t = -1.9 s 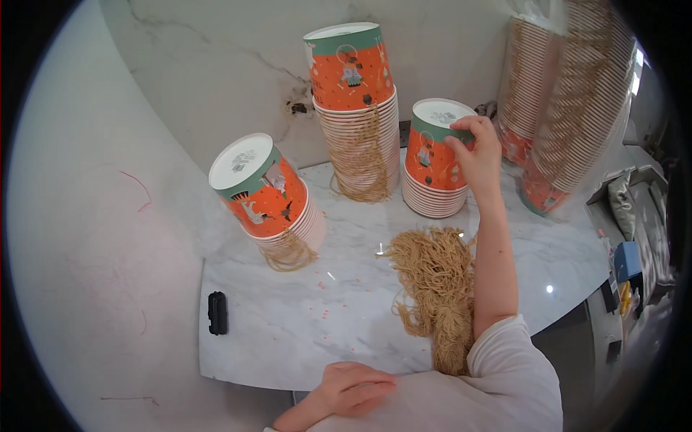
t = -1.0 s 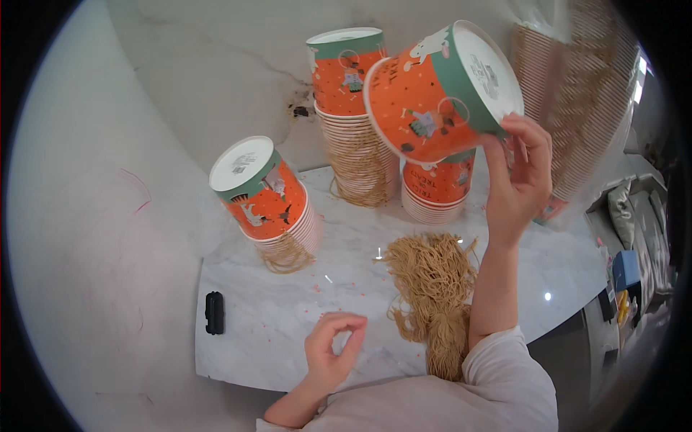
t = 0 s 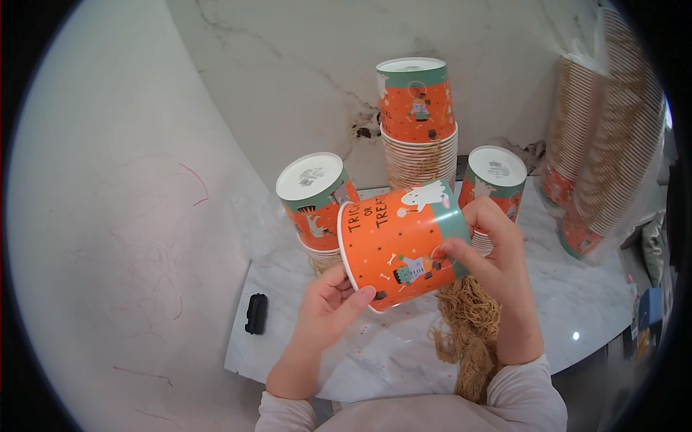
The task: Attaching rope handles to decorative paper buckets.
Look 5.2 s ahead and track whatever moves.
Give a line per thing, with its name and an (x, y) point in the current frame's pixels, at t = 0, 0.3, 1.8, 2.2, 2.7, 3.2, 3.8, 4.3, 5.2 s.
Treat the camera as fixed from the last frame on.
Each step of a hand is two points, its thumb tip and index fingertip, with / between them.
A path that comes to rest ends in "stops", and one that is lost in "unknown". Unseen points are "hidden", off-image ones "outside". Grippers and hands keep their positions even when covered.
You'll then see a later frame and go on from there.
orange Halloween paper bucket: (403, 244) (386, 248) (393, 251) (382, 252) (392, 244) (394, 237) (379, 241) stops
left hand: (372, 292)/(372, 262) (351, 283)/(348, 247) (368, 306)/(364, 257) (354, 289)/(347, 245) (366, 294)/(359, 252) (366, 293)/(354, 251) (371, 299)/(357, 253) (370, 300)/(357, 258) (372, 298)/(363, 254)
right hand: (445, 239)/(468, 234) (430, 270)/(455, 254) (438, 255)/(457, 244) (435, 275)/(456, 257) (441, 256)/(457, 241) (444, 251)/(460, 232) (393, 303)/(384, 283) (395, 304)/(382, 285) (401, 307)/(388, 283)

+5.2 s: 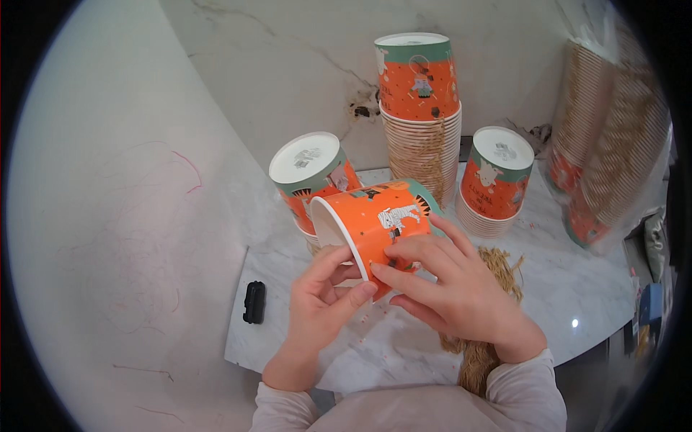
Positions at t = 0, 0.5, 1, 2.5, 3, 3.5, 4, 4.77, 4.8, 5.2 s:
orange Halloween paper bucket: (376, 230) (410, 253) (394, 269) (380, 291) (373, 297) stops
single tan twine strand: hidden hidden hidden (447, 167) (370, 236) (371, 238) (402, 192) (387, 255) (387, 255) (389, 261)
left hand: (371, 288)/(360, 240) (372, 287)/(379, 262) (379, 302)/(394, 278) (406, 324)/(405, 291) (368, 253)/(361, 225) (309, 242)/(312, 237) (314, 237)/(317, 235) (372, 258)/(374, 253) (372, 258)/(373, 254) (376, 266)/(376, 266)
right hand: (402, 298)/(387, 273) (465, 254)/(463, 236) (468, 247)/(468, 240) (446, 153)/(448, 148) (382, 241)/(382, 234) (441, 244)/(445, 237) (491, 151)/(492, 147) (382, 277)/(386, 249) (385, 275)/(389, 250) (400, 262)/(401, 256)

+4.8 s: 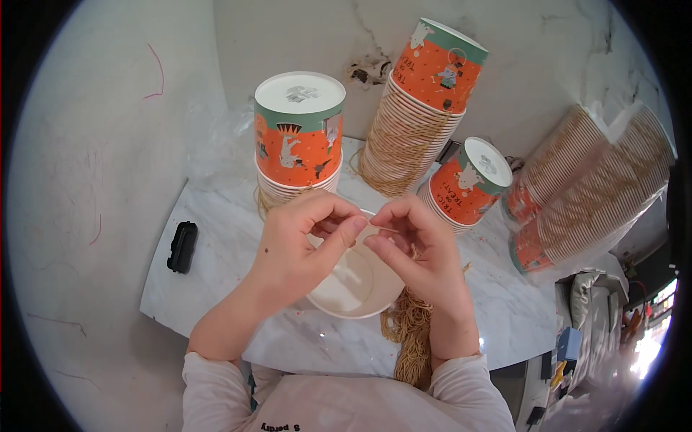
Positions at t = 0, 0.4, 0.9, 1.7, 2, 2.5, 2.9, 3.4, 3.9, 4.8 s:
orange Halloween paper bucket: (354, 270) (354, 270) (354, 270) (354, 270) (354, 270) (354, 270) (354, 270) (354, 270) (350, 260) (383, 251)
single tan twine strand: (374, 226) (378, 232) (378, 243) (379, 242) (380, 242) (391, 250) (394, 250) (382, 251) (406, 233) (410, 237)
left hand: (358, 225)/(358, 220) (366, 234)/(362, 234) (367, 237)/(361, 247) (370, 247)/(371, 241) (366, 249)/(367, 240) (363, 254)/(378, 246) (367, 251)/(373, 245) (368, 255)/(367, 251) (347, 325)/(355, 301) (374, 268)/(383, 219)
right hand: (367, 247)/(376, 221) (388, 237)/(392, 231) (381, 250)/(383, 237) (386, 247)/(387, 237) (388, 248)/(388, 235) (399, 252)/(402, 246) (395, 257)/(400, 245) (388, 253)/(394, 245) (407, 235)/(411, 230) (411, 241)/(417, 233)

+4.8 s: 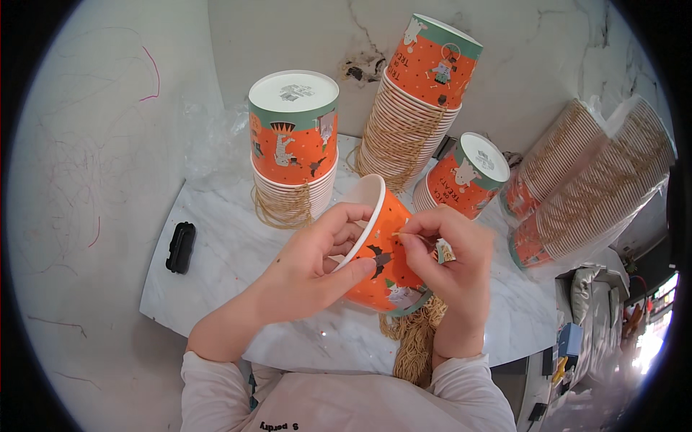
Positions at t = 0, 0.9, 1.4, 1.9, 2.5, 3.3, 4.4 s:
orange Halloween paper bucket: (378, 248) (371, 245) (370, 260) (361, 264) (349, 283) (374, 297) (383, 307)
single tan twine strand: (404, 234) (389, 238) (387, 238) (376, 253) (386, 233) (361, 241) (365, 270)
left hand: (369, 266)/(378, 216) (373, 274)/(379, 216) (365, 234)/(385, 225) (366, 247)/(376, 247) (360, 240)/(358, 232) (354, 235)/(353, 228) (354, 259)/(357, 253)
right hand: (406, 238)/(412, 230) (394, 244)/(401, 235) (394, 242)/(398, 234) (385, 256)/(389, 247) (399, 240)/(398, 231) (372, 252)/(373, 237) (391, 278)/(378, 268)

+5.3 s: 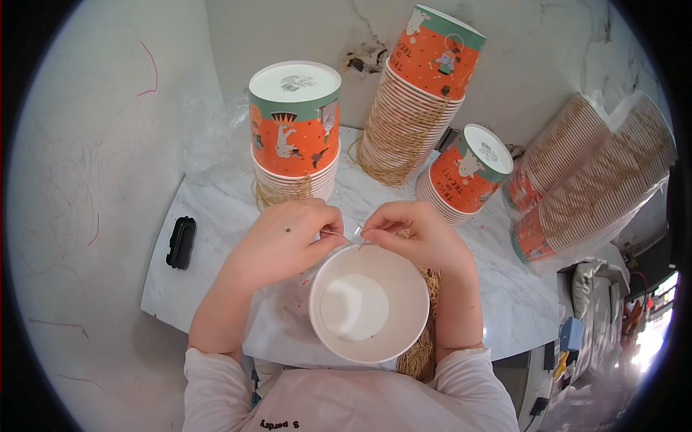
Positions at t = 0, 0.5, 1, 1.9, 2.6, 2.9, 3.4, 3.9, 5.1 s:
orange Halloween paper bucket: (368, 301) (367, 307) (366, 299) (366, 299) (366, 299) (366, 299) (365, 300) (365, 302) (370, 285)
single tan twine strand: (348, 240) (349, 243) (351, 233) (362, 230) (359, 233) (359, 233) (358, 231) (360, 236) (375, 205)
left hand: (338, 242)/(330, 235) (338, 244)/(331, 237) (334, 234)/(332, 223) (351, 236)/(353, 226) (357, 223)/(352, 224) (355, 225)/(350, 226) (359, 215)/(358, 222) (358, 233)/(359, 232) (366, 206)/(367, 198)
right hand: (371, 239)/(367, 236) (369, 226)/(363, 227) (369, 215)/(364, 209) (371, 229)/(368, 209) (362, 244)/(368, 229) (363, 238)/(370, 228) (368, 236)/(372, 231) (372, 241)/(376, 234) (386, 197)/(380, 188)

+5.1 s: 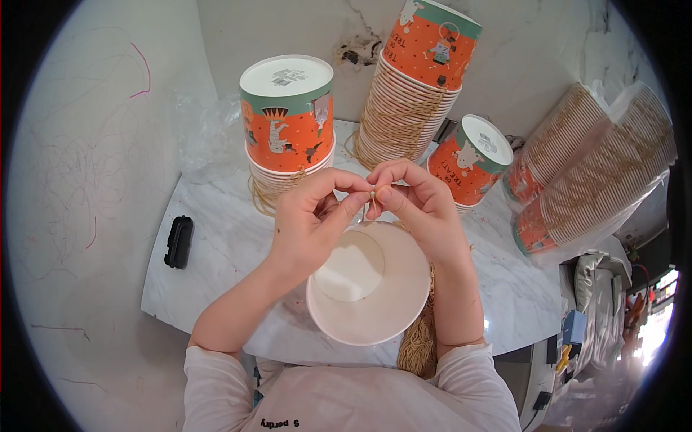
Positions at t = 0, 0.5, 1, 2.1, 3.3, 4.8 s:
orange Halloween paper bucket: (367, 281) (368, 289) (368, 270) (364, 272) (362, 265) (375, 250)
single tan twine strand: (371, 199) (369, 204) (372, 209) (367, 203) (367, 212) (374, 231)
left hand: (361, 201)/(363, 192) (355, 205)/(359, 195) (364, 206)/(368, 195) (354, 209)/(350, 199) (350, 212)/(344, 212) (359, 232)/(356, 215)
right hand: (381, 191)/(375, 182) (379, 201)/(374, 192) (383, 203)/(380, 195) (379, 205)/(373, 194) (390, 210)/(393, 204) (394, 234)/(400, 225)

